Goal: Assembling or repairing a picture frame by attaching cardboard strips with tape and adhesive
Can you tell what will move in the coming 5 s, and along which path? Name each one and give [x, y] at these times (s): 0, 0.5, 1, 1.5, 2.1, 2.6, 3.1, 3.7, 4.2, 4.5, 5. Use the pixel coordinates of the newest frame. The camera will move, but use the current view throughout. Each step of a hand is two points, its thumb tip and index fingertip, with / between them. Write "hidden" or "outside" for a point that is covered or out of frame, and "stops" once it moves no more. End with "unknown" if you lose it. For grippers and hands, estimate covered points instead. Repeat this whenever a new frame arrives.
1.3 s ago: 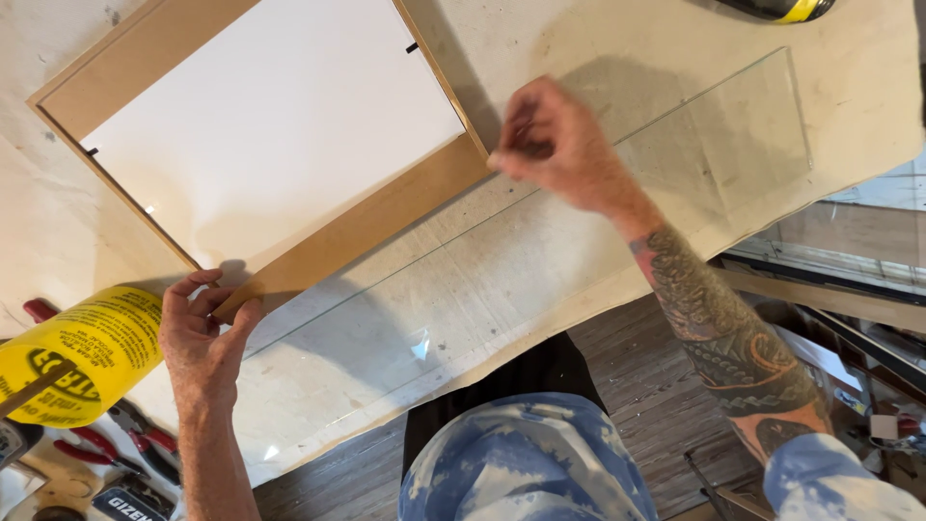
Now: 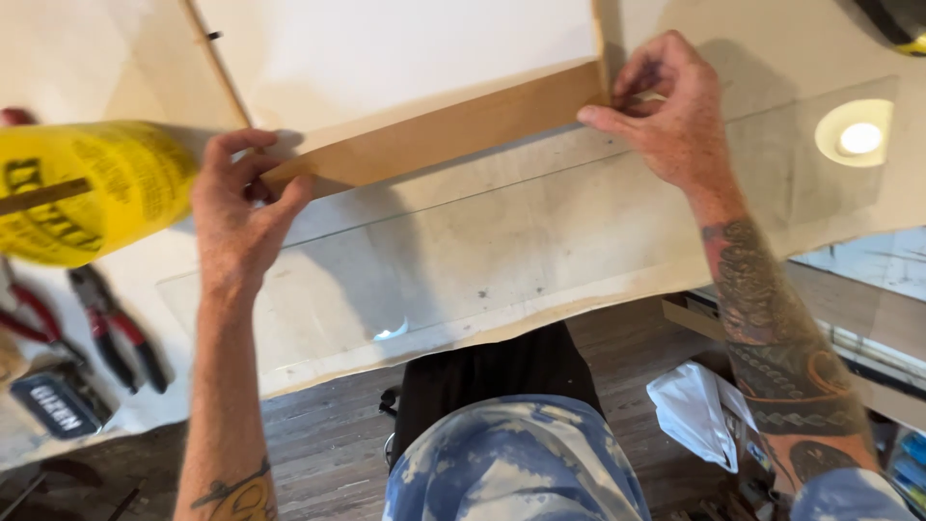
left hand: [303, 182]/[275, 146] [298, 176]/[262, 140] [289, 183]/[257, 147] [293, 184]/[260, 147] [307, 197]/[255, 147] [310, 194]/[254, 138] [306, 193]/[254, 135] [304, 192]/[251, 130] [311, 195]/[246, 139] [278, 195]/[223, 170] [270, 201]/[229, 182]
right hand: [582, 110]/[631, 83] [600, 103]/[637, 76] [609, 102]/[648, 81] [610, 104]/[648, 85] [614, 104]/[648, 89] [612, 106]/[646, 91] stops

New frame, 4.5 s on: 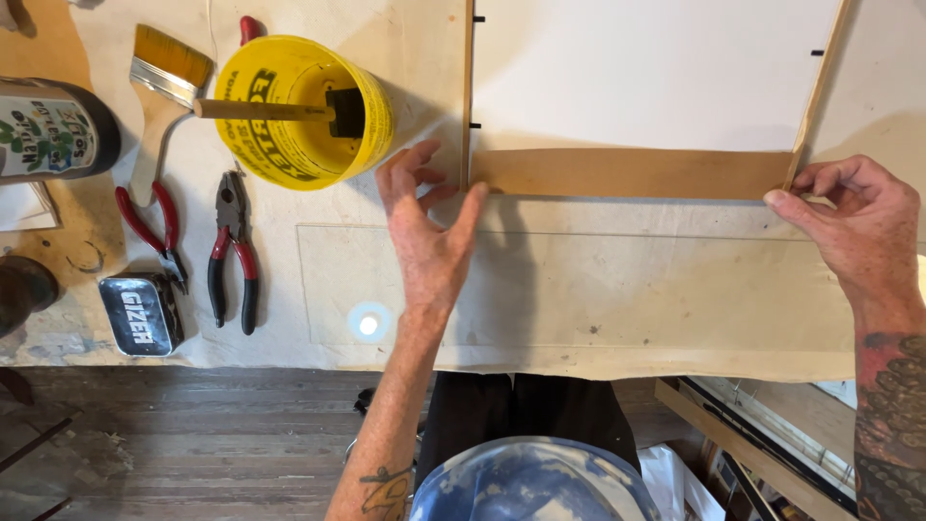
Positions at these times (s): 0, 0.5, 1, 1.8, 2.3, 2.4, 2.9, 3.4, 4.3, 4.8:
brown paper tape strip: [631, 172] [631, 175] [630, 175] [627, 174] [632, 172] [628, 174] [635, 175] [629, 175] [632, 175] [715, 198]
left hand: [481, 185]/[437, 146] [470, 188]/[445, 159] [469, 190]/[446, 159] [476, 201]/[482, 176] [520, 232]/[528, 196] [519, 233]/[527, 197] [505, 237]/[503, 199] [499, 238]/[502, 199] [499, 237]/[501, 197] outside/[829, 406]
right hand: [771, 200]/[814, 197] [773, 199]/[815, 197] [771, 200]/[815, 195] [753, 214]/[775, 226] [562, 251]/[550, 222] [552, 253]/[538, 224] [529, 256]/[521, 231] [612, 261]/[617, 234] [730, 255]/[749, 227] outside

